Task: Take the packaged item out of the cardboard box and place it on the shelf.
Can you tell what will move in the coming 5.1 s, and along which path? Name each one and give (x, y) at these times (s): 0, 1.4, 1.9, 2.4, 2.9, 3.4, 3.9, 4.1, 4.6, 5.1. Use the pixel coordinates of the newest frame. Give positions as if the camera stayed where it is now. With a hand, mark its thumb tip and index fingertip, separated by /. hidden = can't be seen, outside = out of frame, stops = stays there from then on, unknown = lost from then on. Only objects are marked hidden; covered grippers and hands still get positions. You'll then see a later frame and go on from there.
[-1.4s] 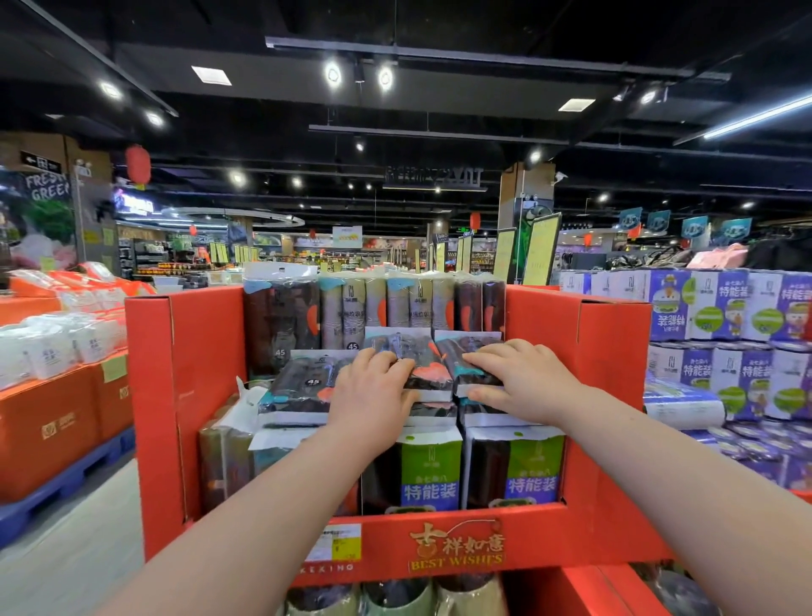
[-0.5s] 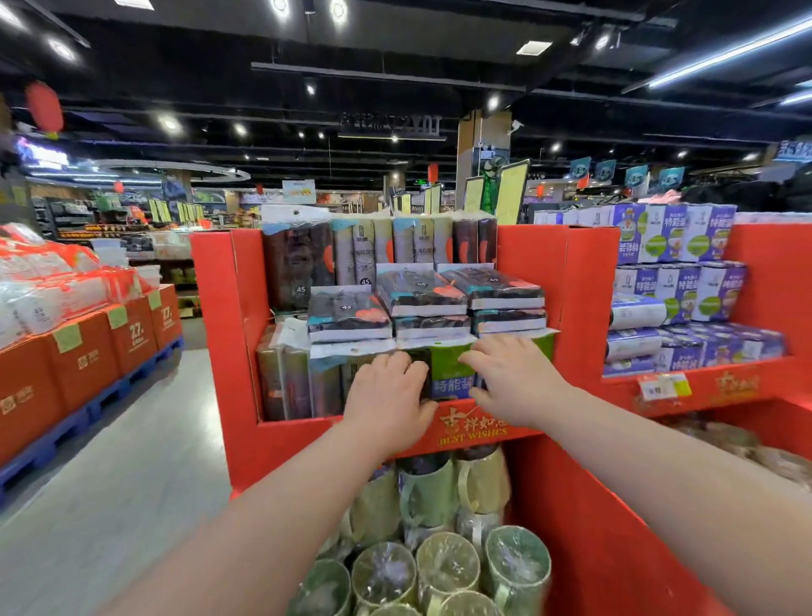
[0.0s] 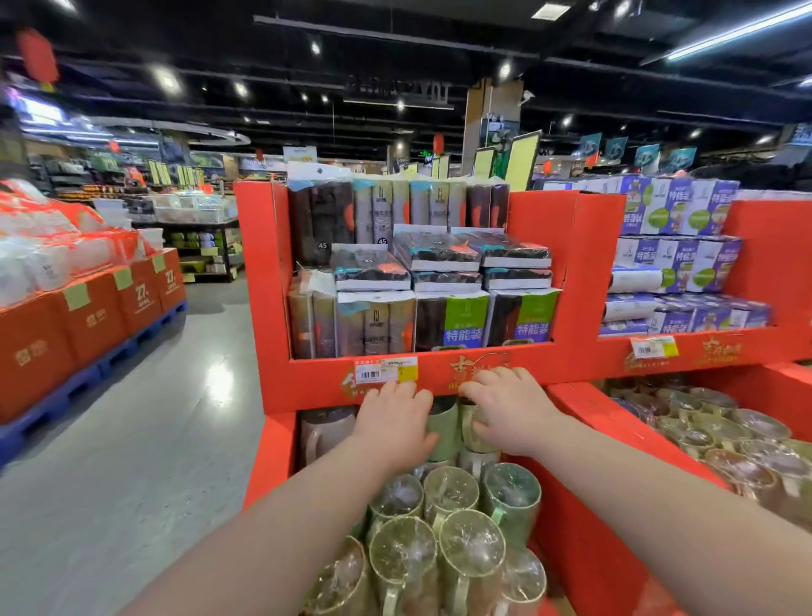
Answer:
left hand: (439, 428)/(424, 397) outside unknown
right hand: (469, 412)/(457, 382) outside outside outside outside outside outside outside outside outside

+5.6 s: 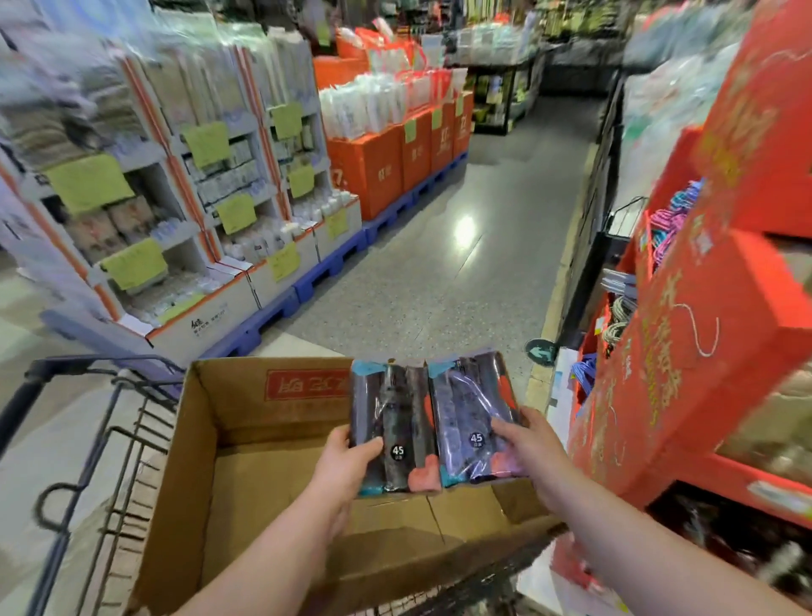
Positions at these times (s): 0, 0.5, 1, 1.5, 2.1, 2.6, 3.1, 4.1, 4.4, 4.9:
dark garbage bag roll pack: (393, 425) (480, 420) (742, 411) outside outside outside outside outside outside outside
dark garbage bag roll pack: (476, 418) (587, 421) outside outside outside outside outside outside outside outside
left hand: (380, 437)/(365, 424) (461, 432)/(449, 415) (719, 426)/(690, 403) outside outside outside outside outside outside outside
right hand: (487, 417)/(505, 402) (614, 428)/(637, 406) outside outside outside outside outside outside outside outside

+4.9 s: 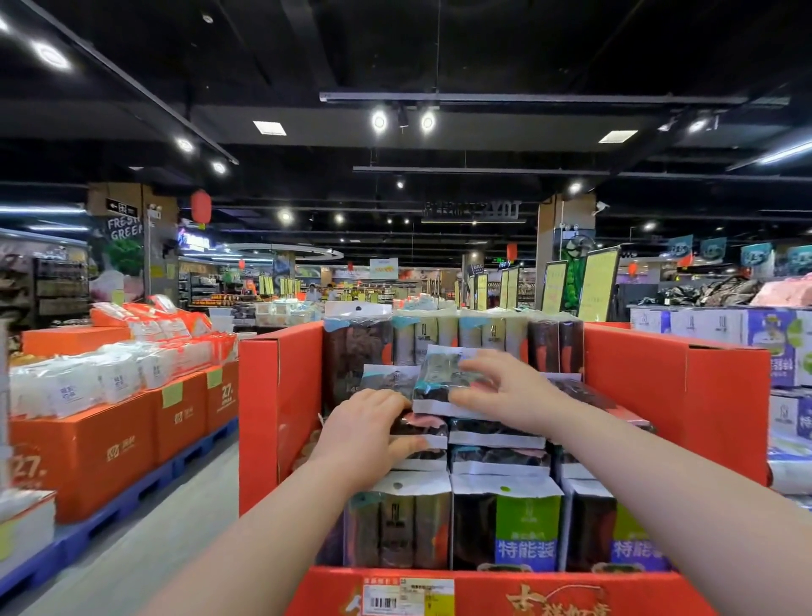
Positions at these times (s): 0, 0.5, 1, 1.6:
right hand: (448, 388)/(454, 352) (464, 412)/(449, 366) stops

